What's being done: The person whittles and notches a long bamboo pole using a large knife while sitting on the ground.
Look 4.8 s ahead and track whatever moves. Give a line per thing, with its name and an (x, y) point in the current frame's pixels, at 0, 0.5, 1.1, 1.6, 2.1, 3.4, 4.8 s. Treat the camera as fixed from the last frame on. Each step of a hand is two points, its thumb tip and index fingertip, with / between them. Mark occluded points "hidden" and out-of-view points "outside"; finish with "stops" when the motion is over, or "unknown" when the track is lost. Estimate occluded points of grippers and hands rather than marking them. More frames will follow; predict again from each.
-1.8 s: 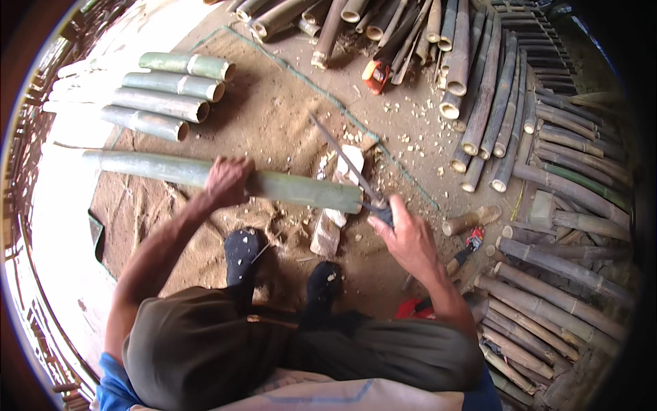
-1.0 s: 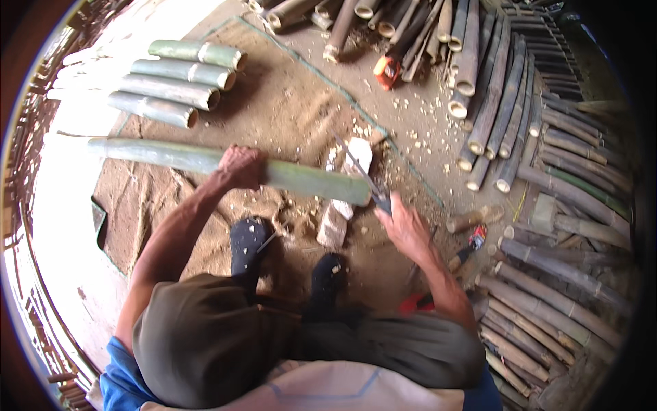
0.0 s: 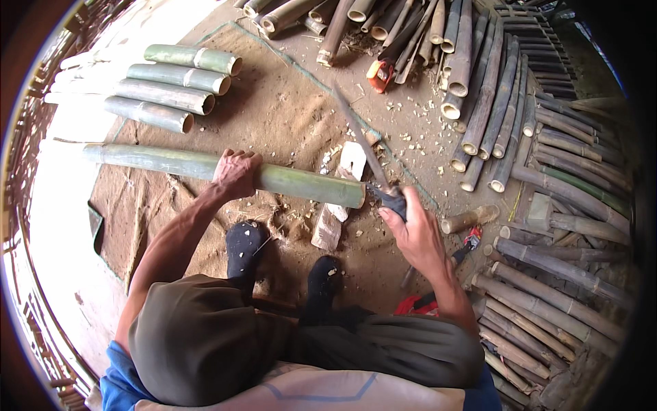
long green bamboo pole: (223, 171) (223, 169) (228, 166) (229, 149) (234, 148) (230, 162) (230, 155)
large knife with dark handle: (368, 150) (363, 142) (377, 190) (379, 162) (417, 157) (380, 143) (384, 177)
left hand: (251, 183)/(256, 168) (258, 174)/(258, 161) (263, 172)/(265, 158) (256, 164)/(261, 136) (242, 170)/(252, 148) (249, 181)/(256, 160) (256, 170)/(263, 152)
right hand: (386, 213)/(400, 199) (379, 207)/(393, 197) (386, 217)/(398, 212) (403, 211)/(412, 195) (400, 208)/(413, 199) (394, 196)/(410, 174) (398, 209)/(411, 201)

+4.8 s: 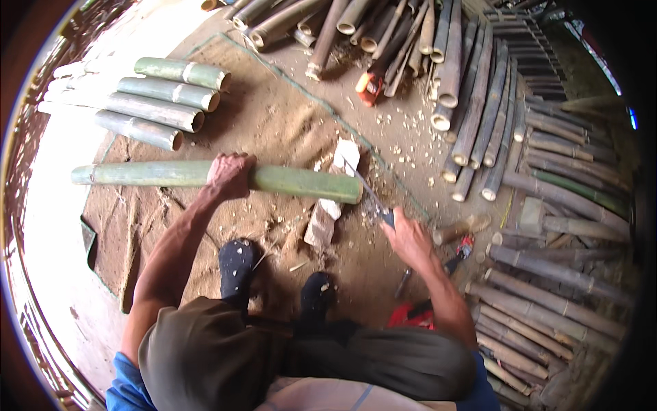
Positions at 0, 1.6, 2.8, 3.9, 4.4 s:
large knife with dark handle: (370, 192) (361, 147) (374, 191) (351, 168) (352, 169)
left hand: (242, 189)/(249, 170) (238, 183)/(245, 162) (245, 193)/(250, 170) (233, 186)/(240, 161) (233, 186)/(239, 162)
right hand: (385, 223)/(397, 214) (375, 205)/(390, 188) (389, 209)/(399, 202) (358, 204)/(370, 195) (366, 212)/(379, 204)

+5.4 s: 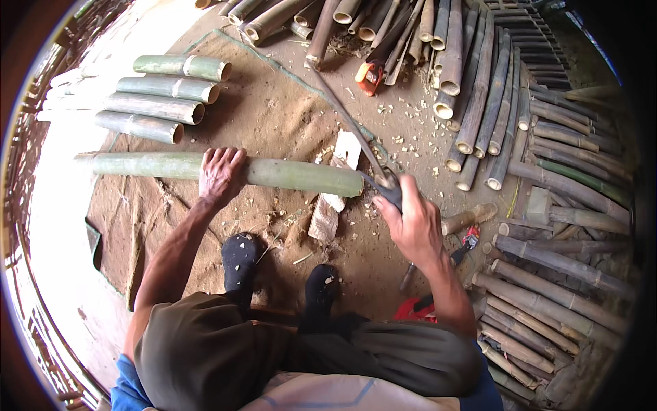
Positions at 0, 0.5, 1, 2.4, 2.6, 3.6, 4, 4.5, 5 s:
long green bamboo pole: (220, 169) (218, 170) (220, 170) (261, 179) (292, 173) (299, 177) (307, 175) (313, 179) (315, 180)
large knife with dark handle: (360, 139) (374, 143) (362, 144) (441, 217) (427, 187) (372, 181) (434, 194) (437, 192) (439, 203)
left hand: (243, 170)/(243, 154) (240, 169)/(241, 150) (239, 186)/(242, 164) (185, 192)/(190, 163) (245, 192)/(246, 165) (249, 182)/(248, 162) (256, 176)/(256, 164) (257, 193)/(261, 171) (261, 182)/(263, 164)
right hand: (377, 200)/(395, 190) (384, 204)/(400, 194) (378, 208)/(395, 190) (414, 235)/(422, 236) (403, 215)/(405, 215) (378, 211)/(389, 211) (426, 203)/(429, 207) (419, 208)/(424, 216) (419, 211)/(424, 215)

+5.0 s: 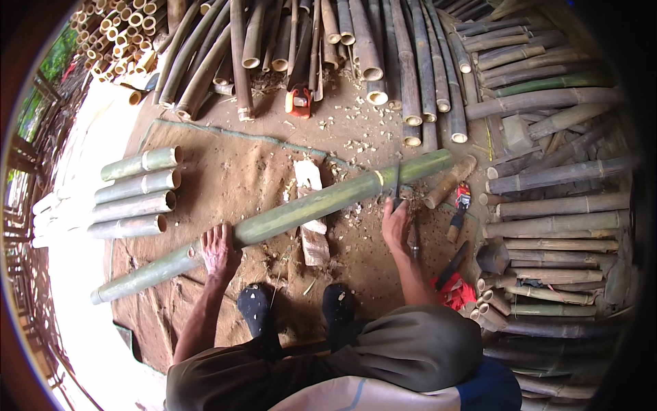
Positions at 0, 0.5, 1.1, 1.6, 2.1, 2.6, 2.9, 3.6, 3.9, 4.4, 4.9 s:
long green bamboo pole: (278, 219) (265, 219) (270, 219) (270, 216) (268, 216) (268, 220) (268, 218) (263, 220) (259, 221) (263, 219) (266, 218)
large knife with dark handle: (397, 182) (376, 179) (382, 174) (397, 175) (390, 176) (368, 178) (392, 177) (333, 194) (344, 198) (358, 189) (369, 190)
left hand: (235, 241)/(229, 226) (226, 252)/(220, 234) (223, 239)/(220, 229) (228, 250)/(221, 230) (221, 242)/(214, 226) (225, 254)/(218, 235) (226, 255)/(222, 233) (210, 242)/(207, 235) (211, 244)/(206, 236) (212, 246)/(207, 236) (214, 259)/(211, 237)
right hand: (382, 198)/(390, 199) (371, 200)/(379, 201) (375, 198)/(384, 198) (370, 206)/(380, 207) (370, 203)/(380, 204) (366, 204)/(378, 206) (377, 198)/(383, 203) (354, 212)/(364, 211) (352, 214)/(363, 213) (360, 208)/(368, 208) (364, 208)/(372, 211)

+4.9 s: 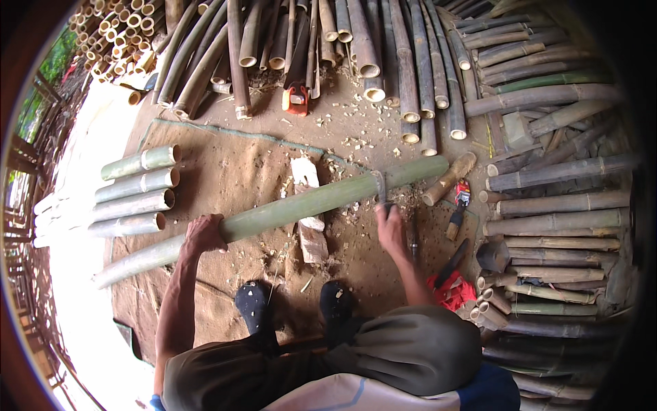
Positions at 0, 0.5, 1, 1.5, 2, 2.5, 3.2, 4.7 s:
long green bamboo pole: (277, 213) (287, 211) (285, 211) (277, 212) (289, 207) (310, 208) (318, 184) (327, 191)
large knife with dark handle: (382, 189) (412, 182) (406, 185) (358, 201) (386, 238) (395, 237) (405, 211) (358, 168)
left hand: (224, 252)/(222, 229) (224, 230)/(222, 220) (226, 244)/(223, 225) (214, 248)/(212, 217) (196, 251)/(189, 231) (241, 253)/(231, 230) (250, 263)/(239, 218) (253, 247)/(244, 235)
right hand: (376, 207)/(384, 210) (389, 203)/(393, 208) (385, 209)/(394, 212) (363, 223)/(376, 219) (392, 227)/(385, 238) (400, 233)/(392, 243) (400, 226)/(389, 230) (366, 194)/(380, 192)

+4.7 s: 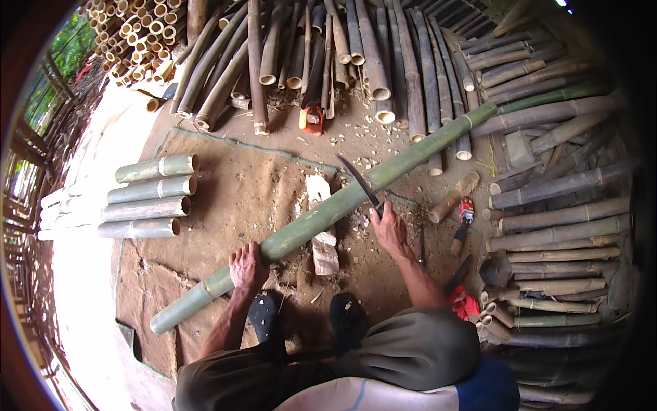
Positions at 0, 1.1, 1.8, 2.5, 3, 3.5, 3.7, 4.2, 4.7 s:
long green bamboo pole: (334, 208) (325, 208) (336, 207) (320, 212) (326, 210) (332, 205) stops
large knife with dark handle: (362, 185) (349, 204) (392, 176) (336, 206) (341, 202) (363, 179) (386, 173) (376, 175) (340, 205)
left hand: (261, 259)/(253, 248) (253, 266)/(246, 255) (264, 272)/(258, 253) (250, 265)/(244, 256) (256, 272)/(249, 256) (256, 272)/(252, 253) (254, 271)/(251, 250) (259, 272)/(254, 246) (251, 273)/(245, 255)
right hand: (371, 210)/(383, 208) (360, 215)/(370, 212) (383, 201)/(392, 205) (357, 219)/(369, 215) (356, 222)/(368, 213) (365, 207)/(379, 202) (369, 202)/(383, 200) (375, 203)/(388, 203) (357, 223)/(370, 216)

